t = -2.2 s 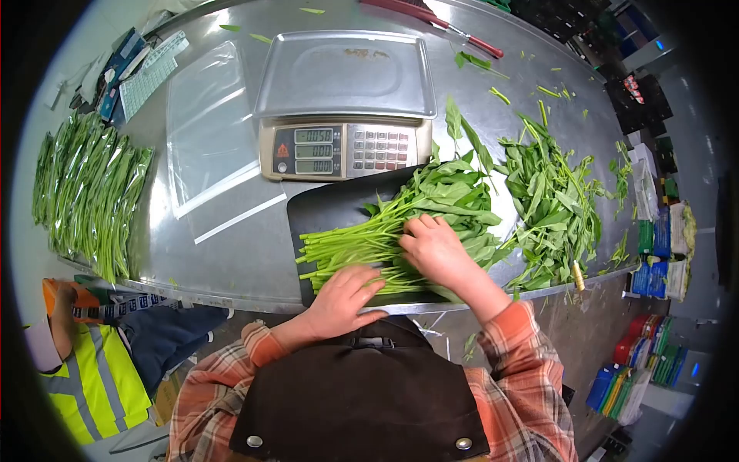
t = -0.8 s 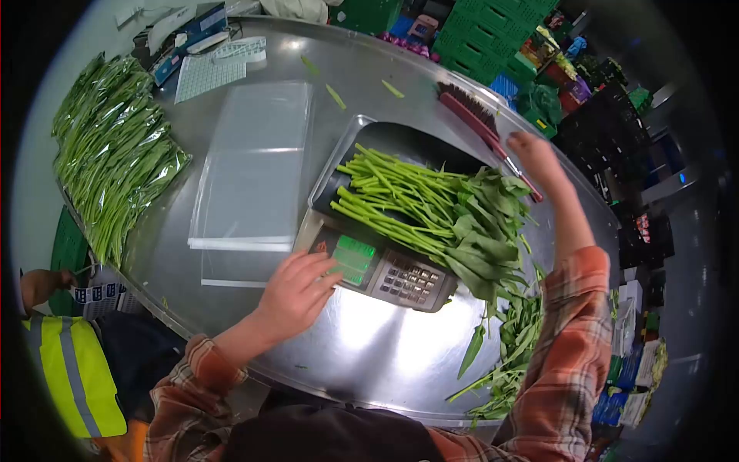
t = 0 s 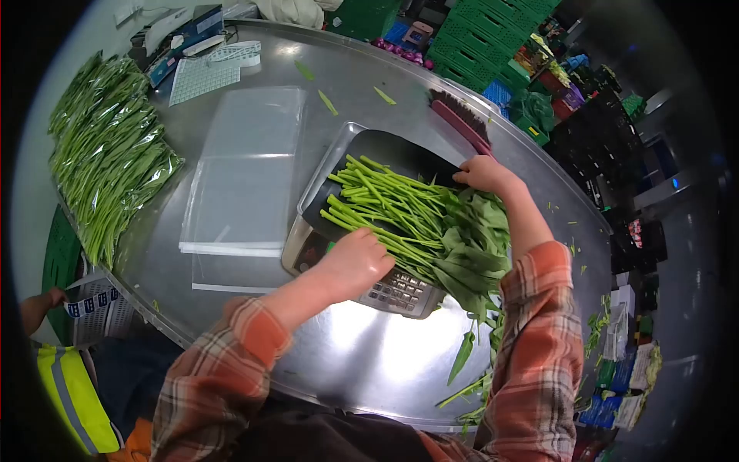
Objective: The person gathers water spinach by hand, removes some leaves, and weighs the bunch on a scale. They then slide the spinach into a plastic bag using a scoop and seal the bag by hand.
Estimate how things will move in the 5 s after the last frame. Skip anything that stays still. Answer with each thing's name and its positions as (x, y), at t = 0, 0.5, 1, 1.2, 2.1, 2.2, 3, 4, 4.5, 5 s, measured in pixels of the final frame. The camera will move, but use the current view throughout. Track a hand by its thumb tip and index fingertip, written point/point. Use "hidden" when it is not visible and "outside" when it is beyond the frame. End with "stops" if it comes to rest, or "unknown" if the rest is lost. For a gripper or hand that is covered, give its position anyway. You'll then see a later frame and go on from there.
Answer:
bunch of water spinach: (425, 225) (347, 375) (340, 403) (251, 357) (266, 340) (251, 346) (221, 368) hidden (198, 334) (292, 381)
black flexible scoop sheet: (398, 167) (329, 343) (328, 373) (322, 381) (314, 384) (306, 382) (261, 332) (305, 350) (318, 303) (370, 294)
clear plastic bag: (237, 268) (237, 268) (237, 268) (237, 268) (226, 278) (220, 281) (208, 309) (218, 460) (278, 333) (305, 381)
white adhesive backing strip: (231, 288) (231, 288) (231, 288) (231, 288) hidden hidden hidden (266, 339) (369, 159) (292, 124)
left hand: (375, 275)/(380, 266) (308, 395)/(308, 388) (296, 405)/(298, 398) (294, 398)/(290, 387) (254, 313)/(256, 311) (249, 313)/(252, 310) (215, 389)/(211, 377) (89, 390)/(87, 339) (277, 373)/(242, 280) (296, 409)/(251, 324)
right hand: (453, 179)/(462, 181) (373, 337)/(367, 333) (353, 384)/(355, 365) (335, 408)/(348, 381) (322, 439)/(351, 401) (326, 439)/(352, 394) (282, 364)/(290, 365) unknown

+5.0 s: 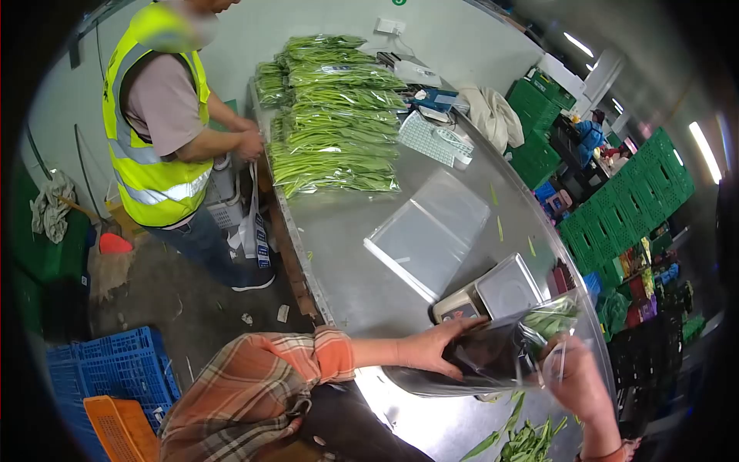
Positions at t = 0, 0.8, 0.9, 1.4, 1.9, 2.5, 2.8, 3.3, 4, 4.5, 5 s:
bunch of water spinach: (543, 323) (433, 308) (433, 308) (442, 302) (453, 300) (473, 274) (428, 273) (368, 338) (368, 343) (364, 344) (364, 348)
black flexible scoop sheet: (491, 352) (544, 336) (550, 342) stops
clear plastic bag: (497, 352) (443, 295) (443, 295) (452, 292) (465, 295) (484, 277) (447, 283) (362, 347) stops
white adhesive backing strip: (528, 240) (485, 199) (484, 194) (497, 195) (517, 206) (539, 175) (451, 292) (316, 411) (326, 422) outside hidden
left hand: (459, 376)/(482, 312) (428, 286)/(433, 288) (427, 285)/(433, 287) (430, 291)/(436, 290) (465, 254)/(465, 240) (472, 224)/(478, 225) (385, 285)/(398, 270) (296, 375)/(300, 379) (278, 378)/(284, 386) (268, 364)/(271, 361) (286, 376)/(294, 374)
right hand: (549, 372)/(553, 365) (513, 355)/(515, 349) (502, 348)/(503, 343) (522, 285)/(516, 283) (538, 300)/(530, 297) (576, 291)/(570, 289) (536, 356)/(537, 349) (374, 439)/(366, 441) (274, 395)/(282, 390) outside (366, 430)/(367, 425)

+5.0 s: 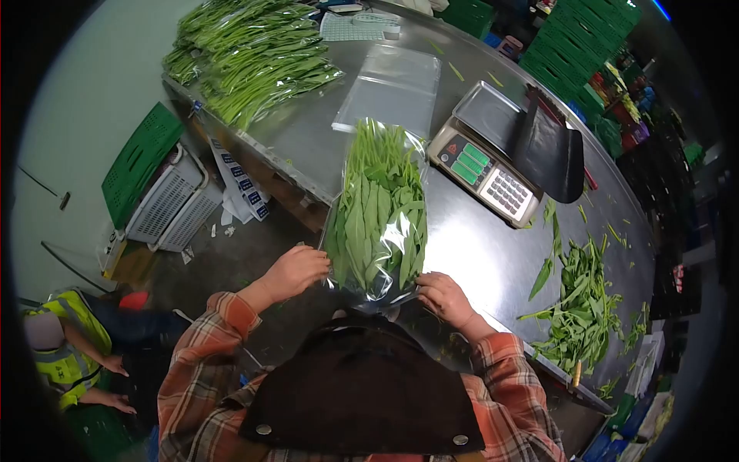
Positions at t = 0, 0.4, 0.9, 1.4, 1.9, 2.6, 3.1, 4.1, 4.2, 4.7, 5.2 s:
bunch of water spinach: (379, 210) (378, 206) (380, 205) (396, 142) (373, 220) (373, 216) (324, 189) (374, 161) stops
clear plastic bag: (378, 217) (378, 208) (380, 204) (396, 141) (374, 220) (373, 216) (327, 188) (383, 163) stops
digital weighing scale: (491, 156) (491, 156) (491, 156) (491, 156) (491, 156) (484, 139) (517, 151) (535, 183) stops
pile of loose spinach leaves: (582, 310) (582, 310) (582, 310) (582, 310) (582, 310) (582, 310) (582, 310) (582, 310) (582, 317) (569, 314) (564, 316)
wooden-handled knife: (577, 368) (577, 368) (577, 368) (577, 368) (577, 368) (577, 368) (577, 368) (582, 371) (582, 376) (587, 349) (591, 339)
left hand: (320, 276)/(325, 268) (321, 243)/(319, 246) (333, 241)/(338, 213) (361, 189)/(348, 166) (352, 240)/(344, 237) (353, 248)/(350, 239) (303, 208)/(308, 198) (601, 283)/(606, 279) (607, 297)/(613, 293) (591, 304)/(594, 294) (580, 321)/(582, 318)
right hand: (423, 293)/(422, 288) (434, 250)/(437, 253) (425, 236)/(419, 245) (534, 104)/(488, 95) (427, 249)/(424, 243) (432, 138)/(440, 133) (465, 165)/(467, 165) (586, 376)/(586, 376) (588, 384)/(590, 382) (593, 351)/(588, 352) (593, 348)/(595, 345)

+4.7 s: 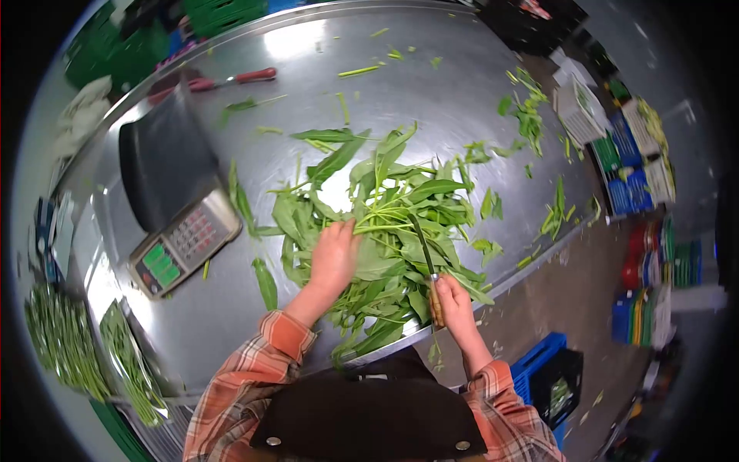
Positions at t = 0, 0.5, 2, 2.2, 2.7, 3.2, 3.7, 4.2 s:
pile of loose spinach leaves: (375, 243) (382, 239) (545, 135) (534, 148) (549, 143) stops
wooden-handled knife: (432, 275) (444, 232) hidden hidden hidden hidden (489, 194) (527, 167)
left hand: (358, 239)/(351, 221) (375, 263)/(373, 258) (496, 141)/(482, 129) (476, 182)/(462, 172) (571, 164)/(569, 154) unknown
right hand: (433, 288)/(433, 284) (452, 247)/(454, 238) (566, 140)/(567, 138) (561, 154)/(561, 152) (597, 139)/(594, 139) unknown

